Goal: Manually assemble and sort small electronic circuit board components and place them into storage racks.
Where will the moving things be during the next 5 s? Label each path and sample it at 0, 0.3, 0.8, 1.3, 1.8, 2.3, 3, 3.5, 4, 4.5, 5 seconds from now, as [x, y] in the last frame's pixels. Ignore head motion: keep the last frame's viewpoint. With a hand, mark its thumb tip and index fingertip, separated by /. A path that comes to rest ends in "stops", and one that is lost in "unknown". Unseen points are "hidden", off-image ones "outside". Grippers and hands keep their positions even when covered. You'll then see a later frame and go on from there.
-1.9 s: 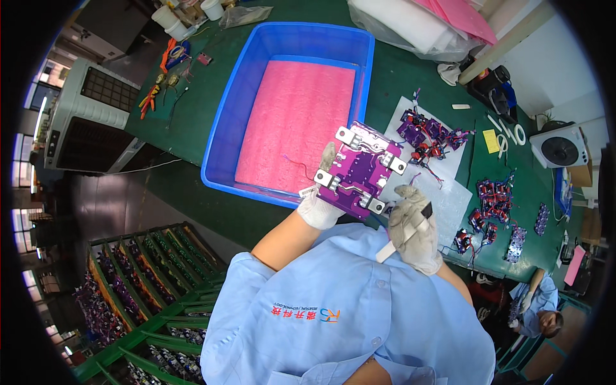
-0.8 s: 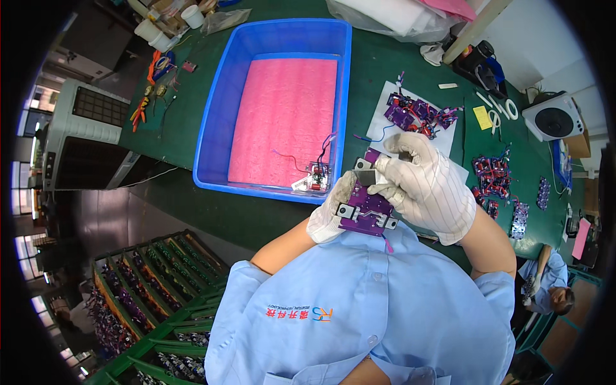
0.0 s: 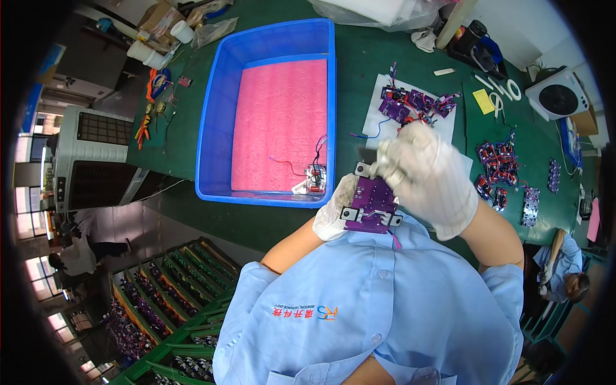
purple circuit board with wires: [373, 199] [376, 188] [388, 171] [388, 173] [389, 172] [243, 137] [291, 175] [292, 176] [295, 177] [299, 178] [295, 175]
small black flat blade: [369, 156] [387, 142] [363, 210] [362, 216] [363, 213] [440, 149] [430, 173] [420, 173] [418, 178] [417, 181] hidden
left hand: [379, 182]/[395, 171] [384, 184]/[391, 161] [383, 180]/[388, 160] [389, 192]/[389, 169] [382, 187]/[386, 170] [238, 131]/[245, 140] [292, 178]/[283, 178] [287, 177]/[286, 178] [289, 180]/[287, 180] [297, 178]/[290, 178] [292, 168]/[279, 172]
right hand: [382, 173]/[386, 158] [399, 160]/[404, 137] [388, 222]/[382, 200] [391, 227]/[383, 205] [390, 223]/[384, 203] [439, 163]/[441, 139] [432, 184]/[433, 176] [422, 183]/[425, 175] [419, 186]/[423, 178] [419, 187]/[424, 180] [402, 176]/[409, 179]

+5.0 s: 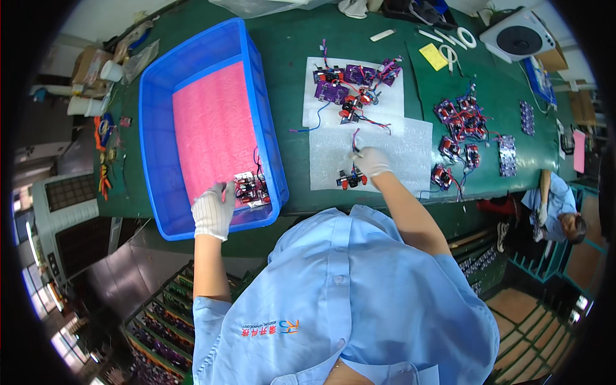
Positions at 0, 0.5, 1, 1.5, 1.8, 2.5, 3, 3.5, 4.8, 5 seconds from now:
purple circuit board with wires: [351, 179] [353, 182] [416, 186] [428, 188] [396, 193] [411, 209] [421, 214] [428, 204] [375, 214] [383, 210]
small black flat blade: hidden hidden hidden hidden hidden hidden [437, 153] hidden [407, 191] [406, 199]
left hand: [234, 190]/[225, 196] [335, 205]/[323, 185] [378, 199]/[357, 157] [369, 187]/[350, 191] [400, 185]/[367, 137] [360, 209]/[416, 162] [364, 202]/[427, 188] [385, 194]/[409, 162] [324, 172]/[384, 172] [331, 175]/[383, 168]
right hand: [356, 159]/[365, 159] [358, 167]/[364, 168] [425, 155]/[425, 155] [418, 148]/[412, 142] [406, 162]/[394, 151] [409, 164]/[404, 150] [421, 171]/[409, 160] [439, 151]/[431, 143] [424, 196]/[427, 177] [421, 203]/[428, 189]

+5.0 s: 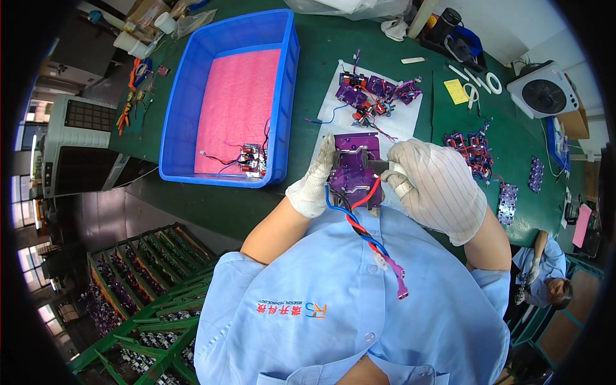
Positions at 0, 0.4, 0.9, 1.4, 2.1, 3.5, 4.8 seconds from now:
purple circuit board with wires: [355, 169] [356, 162] [361, 157] [359, 163] [371, 169] [387, 149] [392, 179]
small black flat blade: [379, 167] [382, 155] hidden hidden hidden [468, 155] [432, 157]
left hand: [320, 134]/[370, 148] [322, 126]/[370, 141] [328, 120]/[369, 135] [331, 126]/[373, 139] [353, 156]/[344, 125] [358, 126]/[394, 141] [376, 151]/[376, 157]
right hand: [393, 174]/[402, 163] [400, 159]/[407, 150] [378, 200]/[379, 161] [391, 191]/[398, 137] [380, 180]/[378, 170] [445, 153]/[431, 157] [402, 175]/[395, 127]

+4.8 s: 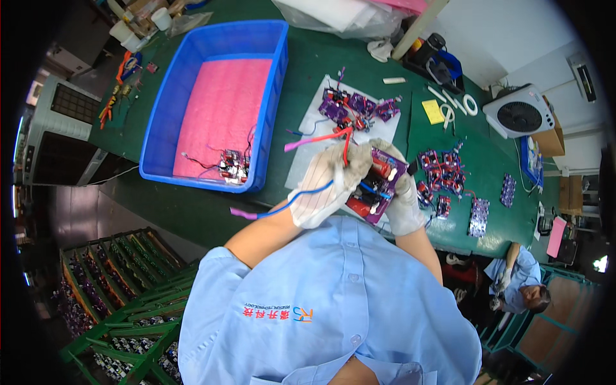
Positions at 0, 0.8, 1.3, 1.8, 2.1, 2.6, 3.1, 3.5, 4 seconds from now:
purple circuit board with wires: [375, 186] [387, 199] [391, 193] [395, 199] [382, 195] [356, 178] [377, 164] [378, 171] [375, 155]
small black flat blade: [413, 167] [427, 186] [436, 198] [451, 239] [422, 219] [361, 182] [385, 195] [429, 161] hidden
left hand: [364, 159]/[362, 165] [377, 129]/[368, 171] [370, 146]/[374, 149] [370, 225]/[387, 203] [373, 205]/[373, 183] [328, 120]/[365, 148] [370, 163]/[359, 147] [353, 151]/[354, 147] [339, 138]/[344, 124]
right hand: [386, 182]/[380, 140] [419, 195]/[393, 159] [409, 219]/[410, 151] [435, 233]/[448, 173] [394, 243]/[414, 158] [367, 174]/[380, 140] [384, 167]/[400, 139] [404, 158]/[398, 145] [386, 180]/[390, 148]

